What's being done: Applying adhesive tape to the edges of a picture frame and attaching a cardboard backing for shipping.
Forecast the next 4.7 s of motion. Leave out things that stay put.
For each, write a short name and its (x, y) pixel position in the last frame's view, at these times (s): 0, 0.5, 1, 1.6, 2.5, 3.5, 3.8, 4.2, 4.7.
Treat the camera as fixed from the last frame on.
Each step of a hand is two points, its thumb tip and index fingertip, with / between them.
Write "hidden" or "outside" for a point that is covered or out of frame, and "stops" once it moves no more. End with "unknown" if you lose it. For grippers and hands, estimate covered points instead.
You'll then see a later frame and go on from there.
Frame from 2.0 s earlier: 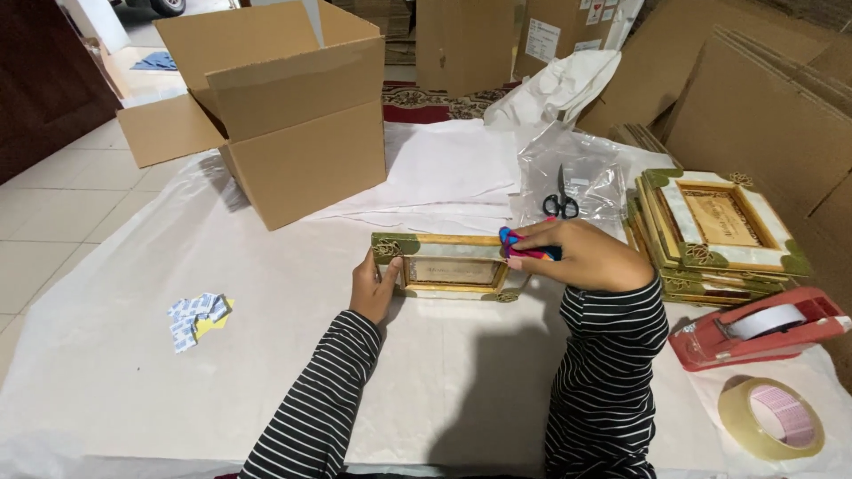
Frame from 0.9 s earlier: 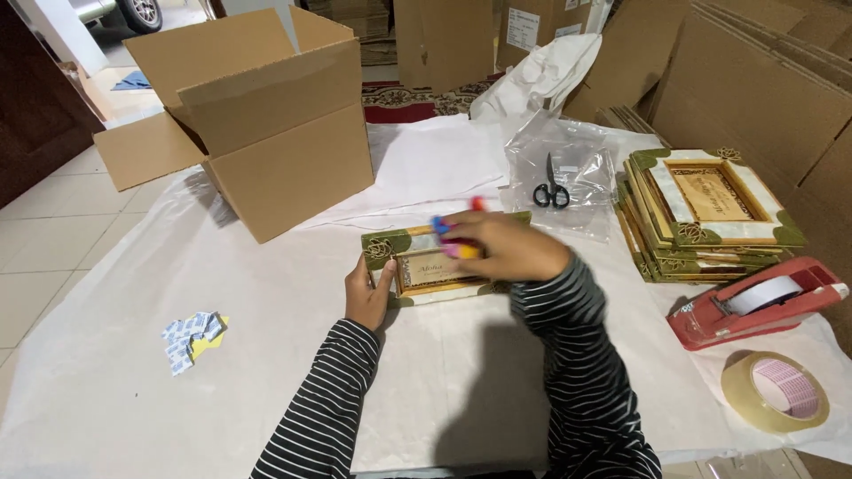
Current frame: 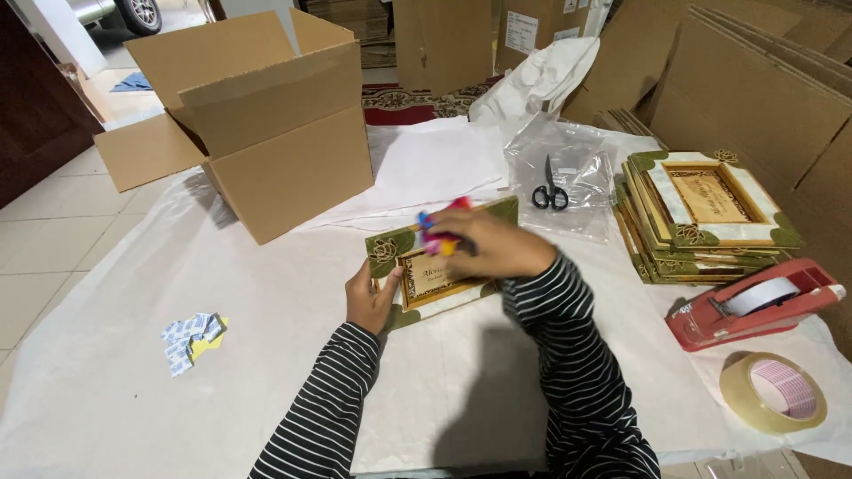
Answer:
green and white picture frame: (442, 267) (444, 276) (441, 274) (448, 276) (448, 276) (446, 281) stops
multicolored cloth: (441, 232) (463, 243) (441, 236) (494, 230) (497, 226) (464, 241) (462, 249) (481, 247) (459, 254)
right hand: (443, 266)/(426, 232) (458, 271)/(449, 249) (434, 268)/(430, 236) (480, 246)/(479, 232) (484, 244)/(486, 229) (455, 266)/(451, 238) (457, 270)/(454, 244) (472, 271)/(470, 250) (455, 278)/(451, 246)

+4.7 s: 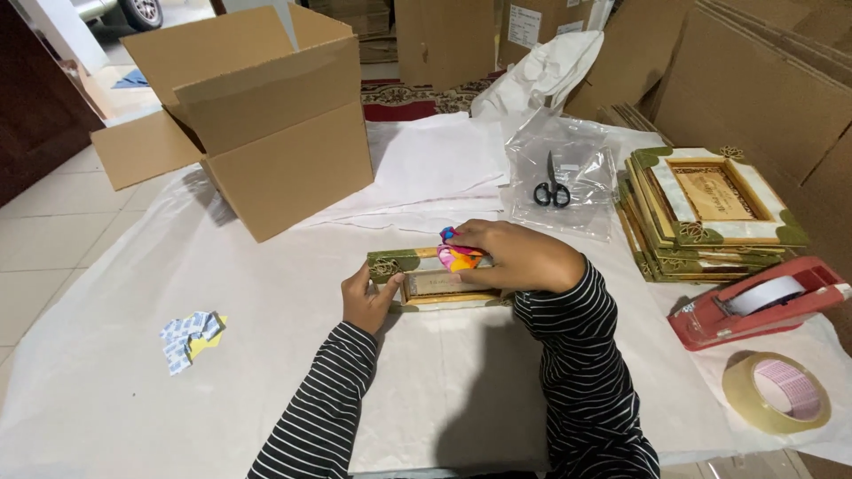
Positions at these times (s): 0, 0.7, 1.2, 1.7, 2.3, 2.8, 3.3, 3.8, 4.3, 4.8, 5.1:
multicolored cloth: (458, 251) (484, 246) (474, 245) (425, 246) (420, 249) (476, 241) (404, 246) (464, 242) (425, 249) (415, 243) (426, 246)
right hand: (453, 277)/(450, 243) (475, 265)/(476, 246) (463, 268)/(464, 245) (437, 275)/(427, 253) (416, 273)/(408, 257) (456, 268)/(477, 264) (404, 270)/(399, 254) (447, 270)/(468, 268) (413, 273)/(420, 266) (422, 269)/(424, 257) (431, 277)/(439, 264)

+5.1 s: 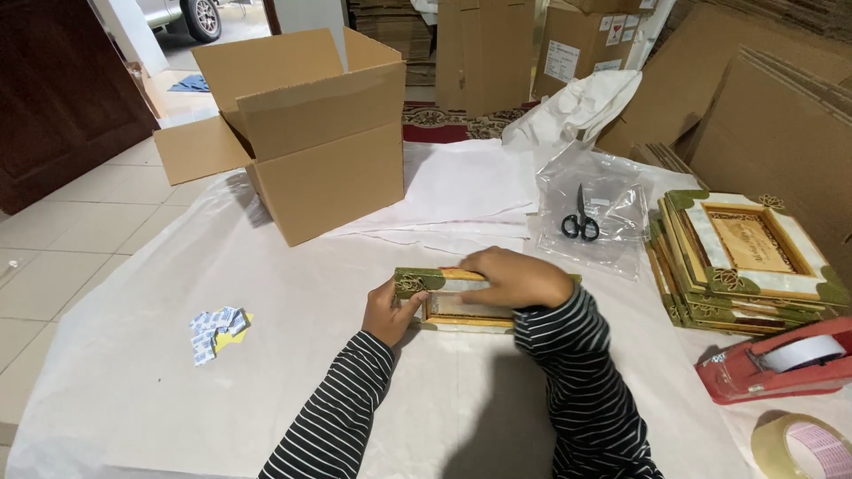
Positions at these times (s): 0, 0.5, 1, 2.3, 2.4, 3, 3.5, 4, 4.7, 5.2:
multicolored cloth: (453, 266) (434, 269) (504, 263) (463, 276) (421, 275) (494, 274) (575, 252) (537, 263) stops
right hand: (455, 297)/(463, 286) (437, 295)/(433, 272) (505, 285)/(515, 280) (465, 305)/(450, 279) (433, 322)/(414, 274) (492, 299)/(484, 282) (573, 263)/(568, 251) (536, 283)/(536, 264) (536, 287)/(537, 265) (540, 272)/(535, 253)

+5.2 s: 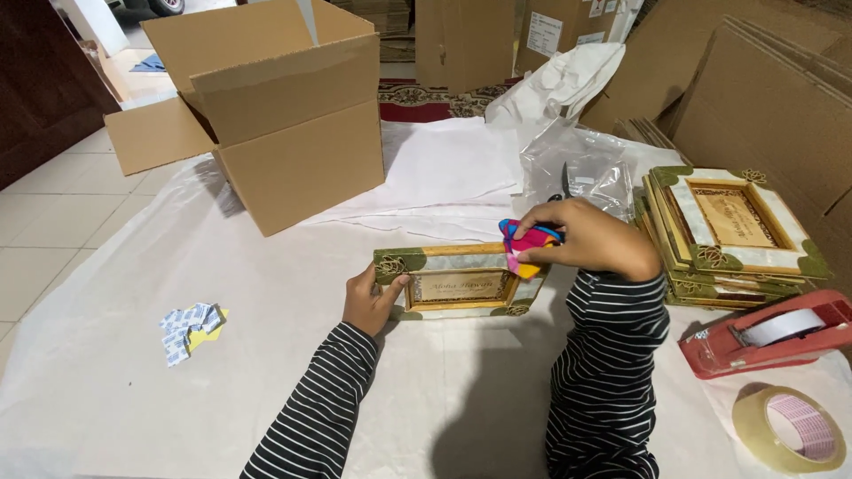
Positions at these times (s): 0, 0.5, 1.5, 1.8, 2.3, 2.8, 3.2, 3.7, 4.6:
green and white picture frame: (458, 282) (458, 281) (456, 280) (456, 279) (455, 276) (452, 271) (453, 272) (449, 272) (432, 270)
multicolored cloth: (527, 246) (521, 241) (527, 230) (547, 234) (553, 233) (549, 226) (549, 230) (535, 223) (494, 222)
left hand: (402, 276)/(396, 265) (400, 275)/(396, 262) (398, 273)/(393, 255) (400, 273)/(395, 255) (400, 272)/(395, 253) (394, 268)/(387, 243) (395, 269)/(387, 243) (396, 270)/(392, 245) (371, 252)/(380, 251)
right hand: (525, 258)/(520, 238) (523, 266)/(520, 241) (523, 254)/(527, 233) (542, 257)/(552, 234) (546, 241)/(554, 224) (538, 230)/(548, 219) (550, 220)/(545, 211) (516, 235)/(525, 230) (483, 227)/(481, 217)

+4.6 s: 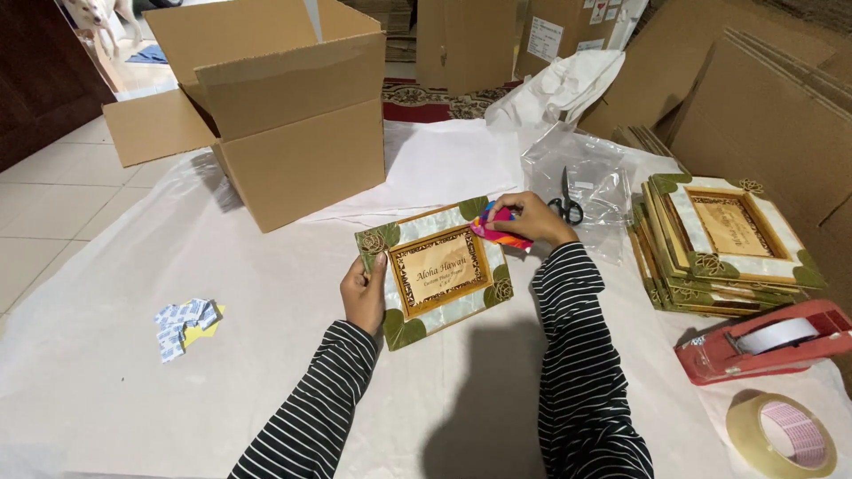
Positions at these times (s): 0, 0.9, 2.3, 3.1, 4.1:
multicolored cloth: (501, 226) (494, 216) (481, 218) (478, 207) (510, 211)
right hand: (489, 230)/(487, 220) (489, 213)/(487, 203) (486, 225)/(482, 222) (476, 189)/(483, 211) (513, 202)/(512, 199)

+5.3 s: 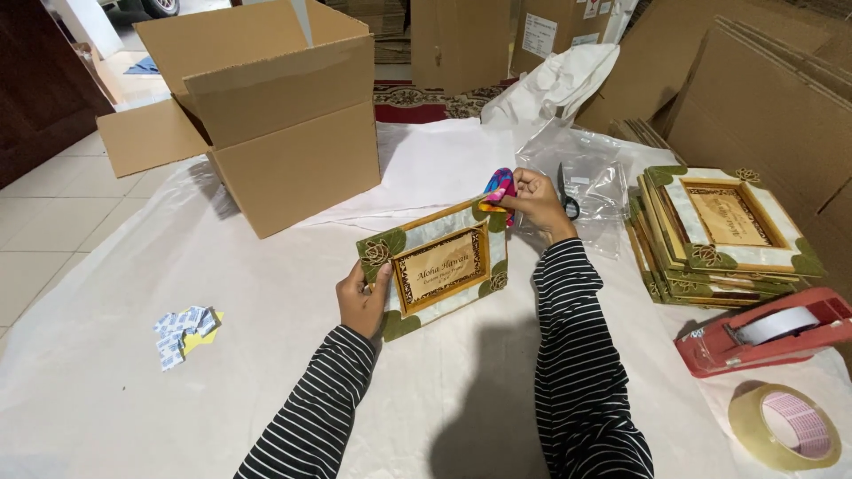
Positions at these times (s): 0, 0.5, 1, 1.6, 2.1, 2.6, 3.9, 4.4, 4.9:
right hand: (487, 197)/(508, 191) (496, 213)/(512, 193) (492, 217)/(507, 197) (506, 212)/(504, 201) (492, 220)/(500, 209) (485, 222)/(501, 205) (488, 209)/(503, 195) (492, 201)/(507, 191) (497, 209)/(510, 195)

